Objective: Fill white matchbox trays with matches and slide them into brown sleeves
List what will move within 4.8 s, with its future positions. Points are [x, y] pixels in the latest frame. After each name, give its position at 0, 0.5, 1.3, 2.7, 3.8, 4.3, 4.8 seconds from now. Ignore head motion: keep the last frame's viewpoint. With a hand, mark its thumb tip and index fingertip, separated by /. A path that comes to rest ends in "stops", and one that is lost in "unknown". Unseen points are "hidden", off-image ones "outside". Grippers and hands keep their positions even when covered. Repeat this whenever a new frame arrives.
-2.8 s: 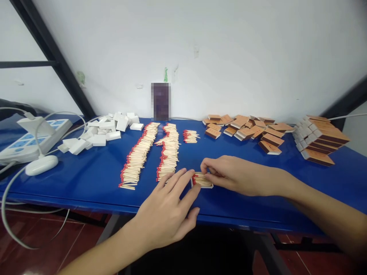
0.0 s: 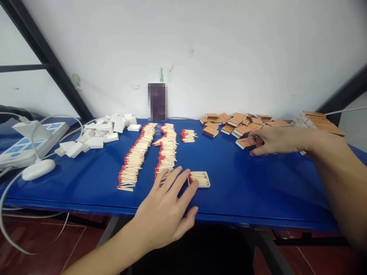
white tray filled with matches: [200, 180] [200, 180] [198, 177] [192, 177] [243, 147] [306, 146] hidden
brown matchbox sleeve: [245, 143] [237, 152] [218, 176] [205, 177] [257, 144] [326, 144] [319, 147]
left hand: [195, 206]/[199, 183] [195, 207]/[198, 184] [195, 207]/[199, 183] [194, 206]/[196, 181] [181, 206]/[197, 204] unknown

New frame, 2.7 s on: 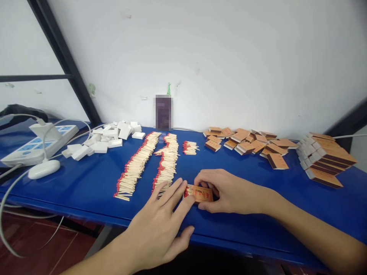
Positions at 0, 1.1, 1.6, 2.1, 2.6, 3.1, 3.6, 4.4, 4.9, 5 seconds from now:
white tray filled with matches: [190, 192] [244, 164] [313, 170] hidden hidden hidden hidden hidden hidden hidden
brown matchbox sleeve: [202, 194] [258, 165] [334, 171] [325, 174] stops
empty white matchbox tray: [138, 135] [138, 135] [138, 135] [138, 135] [138, 135] [162, 159] [208, 206] [199, 207] stops
brown matchbox sleeve: [278, 161] [278, 161] [278, 161] [278, 161] [273, 159] [254, 169] [256, 169] [259, 171] stops
left hand: [190, 224]/[194, 196] [175, 223]/[193, 223] unknown
right hand: [200, 207]/[200, 194] [259, 177]/[252, 163] [330, 176]/[327, 174] [344, 172]/[344, 169] [263, 162]/[268, 149] [251, 166]/[249, 158] [195, 150]/[189, 143] [191, 148]/[188, 147] [192, 148]/[190, 150] [192, 149]/[191, 150]

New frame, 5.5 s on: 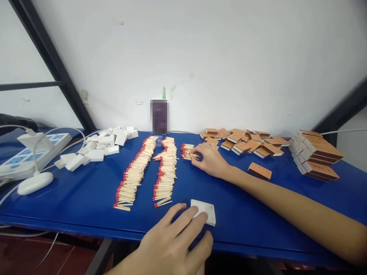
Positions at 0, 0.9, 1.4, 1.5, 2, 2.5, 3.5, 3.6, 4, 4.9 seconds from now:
small bunch of red-tipped matches: [188, 152] [188, 155] [188, 155] [188, 155] [189, 152] [188, 152] [192, 160] stops
left hand: [202, 245]/[208, 234] [204, 249]/[208, 235] stops
right hand: [191, 156]/[192, 158] [193, 161]/[191, 164] [192, 162]/[185, 157] [190, 163]/[182, 153] [190, 159]/[185, 149] [185, 161]/[179, 143] [200, 164]/[197, 160] [200, 168]/[201, 168] [198, 171]/[200, 170] [199, 170]/[200, 174]

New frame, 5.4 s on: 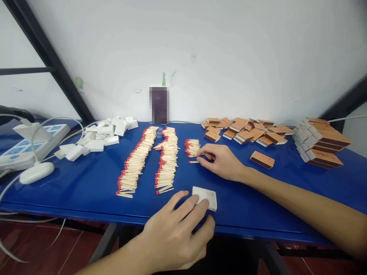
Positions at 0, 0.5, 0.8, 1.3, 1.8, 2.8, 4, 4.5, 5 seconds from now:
right hand: [199, 159]/[198, 161] [205, 155]/[206, 156] [204, 154]/[206, 157] [201, 157]/[203, 160] [199, 156]/[200, 160] [199, 159]/[201, 162] [198, 157]/[193, 159] stops

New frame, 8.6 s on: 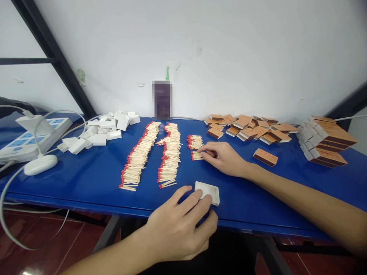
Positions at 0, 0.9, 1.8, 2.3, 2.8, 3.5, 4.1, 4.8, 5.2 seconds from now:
small bunch of red-tipped matches: [196, 154] [197, 156] [197, 156] [197, 156] [197, 157] [197, 156] [199, 158] [199, 161] [199, 161]
right hand: [201, 153]/[198, 155] [202, 155]/[195, 157] [202, 155]/[194, 157] [202, 156]/[194, 158] [203, 156]/[195, 157] [200, 157]/[195, 152] [198, 162]/[197, 157] stops

